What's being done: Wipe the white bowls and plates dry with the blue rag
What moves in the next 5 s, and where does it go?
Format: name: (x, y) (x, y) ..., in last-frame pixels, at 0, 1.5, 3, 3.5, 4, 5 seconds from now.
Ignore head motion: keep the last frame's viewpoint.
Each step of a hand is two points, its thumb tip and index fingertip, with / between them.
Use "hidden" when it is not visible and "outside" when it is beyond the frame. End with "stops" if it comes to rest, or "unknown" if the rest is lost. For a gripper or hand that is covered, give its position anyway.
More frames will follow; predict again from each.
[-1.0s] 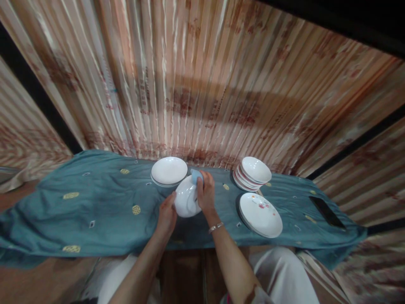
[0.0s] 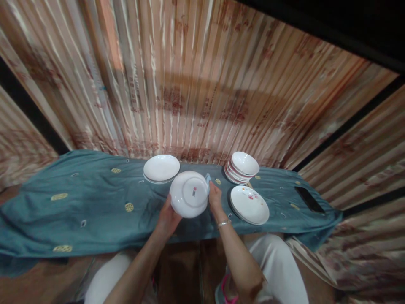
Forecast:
white plate with floral pattern: (189, 194) (182, 201) (188, 194) (195, 194) (196, 198) (189, 196)
blue rag: (208, 179) (180, 190) (180, 212) (184, 198) (198, 178) (202, 205)
left hand: (172, 194)/(178, 186) (169, 198)/(174, 191) (175, 194)/(183, 191) (189, 200)/(190, 201) (192, 198)/(193, 206) (182, 191)/(186, 193)
right hand: (211, 182)/(205, 188) (181, 196)/(179, 185) (183, 224)/(179, 205) (185, 199)/(182, 184) (198, 173)/(196, 180) (203, 210)/(208, 198)

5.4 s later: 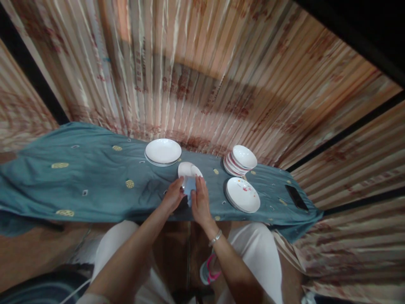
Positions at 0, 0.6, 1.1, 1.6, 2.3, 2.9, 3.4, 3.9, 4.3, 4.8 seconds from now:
white plate with floral pattern: (190, 175) (193, 181) (193, 181) (192, 173) (195, 181) (195, 180) (193, 180) (192, 178) (192, 177) (195, 178)
blue rag: (189, 187) (195, 167) (202, 178) (190, 186) (189, 159) (204, 172) (206, 182) (198, 192) (188, 194) (190, 195)
left hand: (186, 175)/(188, 180) (189, 178)/(191, 183) (190, 177)/(191, 182) (189, 178)/(189, 184) (193, 181)/(193, 188) (192, 179)/(193, 185) (189, 177)/(191, 182) (188, 176)/(190, 181) (188, 176)/(188, 184) (192, 179)/(192, 187)
right hand: (193, 192)/(196, 177) (196, 168)/(195, 162) (203, 180)/(201, 174) (192, 189)/(197, 174) (191, 158)/(191, 165) (205, 168)/(203, 177) (209, 181)/(201, 178) (195, 195)/(206, 186) (189, 197)/(199, 182) (189, 203)/(198, 184)

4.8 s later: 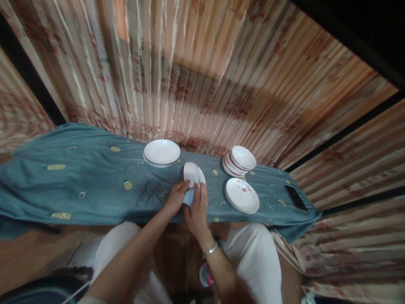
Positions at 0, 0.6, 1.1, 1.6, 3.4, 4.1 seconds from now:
white plate with floral pattern: (194, 179) (194, 174) (203, 177) (202, 181) (193, 172) (201, 174)
blue rag: (189, 197) (201, 187) (224, 177) hidden (198, 189) (214, 186)
left hand: (191, 181)/(191, 188) (198, 183)/(198, 177) (183, 177)/(177, 170) (186, 180)/(187, 176) (181, 176)/(179, 170) (180, 173)/(183, 174)
right hand: (188, 205)/(197, 185) (207, 194)/(205, 176) (219, 179)/(216, 174) unknown

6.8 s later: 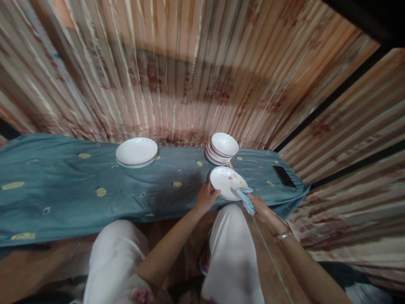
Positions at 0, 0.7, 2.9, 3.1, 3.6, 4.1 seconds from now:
blue rag: hidden (244, 197) (158, 170) (166, 181) (185, 178) (174, 172)
plain white shallow bowl: (136, 151) (136, 151) (141, 154) (148, 160) (160, 174) (166, 181)
left hand: (219, 192)/(216, 189) (218, 190)/(214, 184) (140, 168)/(145, 169) (133, 167)/(138, 167) (145, 170)/(149, 174) (148, 172)/(155, 179)

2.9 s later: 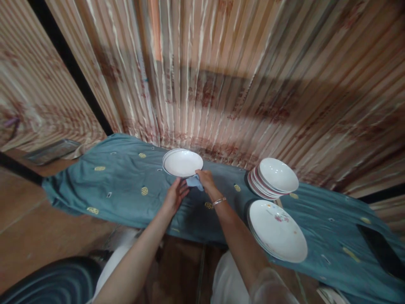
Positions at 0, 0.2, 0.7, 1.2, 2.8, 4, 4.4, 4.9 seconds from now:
blue rag: (194, 182) (200, 197) (221, 201) (210, 189) (203, 209) (193, 189) (194, 211) (213, 202)
plain white shallow bowl: (184, 163) (189, 171) (196, 189) (200, 197) (203, 192) hidden (208, 199) (207, 200)
left hand: (180, 177)/(184, 179) (175, 176)/(179, 176) (184, 182)/(186, 185) (186, 183)/(190, 191) (188, 180)/(190, 179) unknown
right hand: (197, 171)/(196, 179) (201, 182)/(200, 191) (225, 192)/(218, 190) (215, 198)/(212, 189) (207, 211)/(200, 210) (195, 198)/(189, 193) (196, 216)/(193, 216) (216, 204)/(213, 206)

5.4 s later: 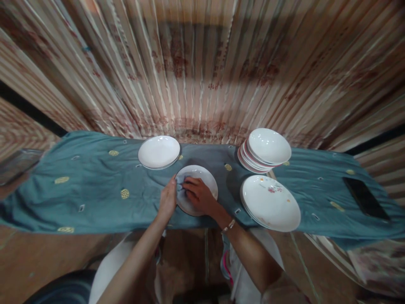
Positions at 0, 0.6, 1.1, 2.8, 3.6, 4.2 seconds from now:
blue rag: (180, 183) (199, 206) (206, 181) (176, 199) (204, 200) (211, 179)
right hand: (187, 192)/(179, 187) (203, 207)/(201, 213) (209, 184)/(203, 185) (174, 208)/(175, 206) (208, 203)/(205, 202) (213, 183)/(210, 183)

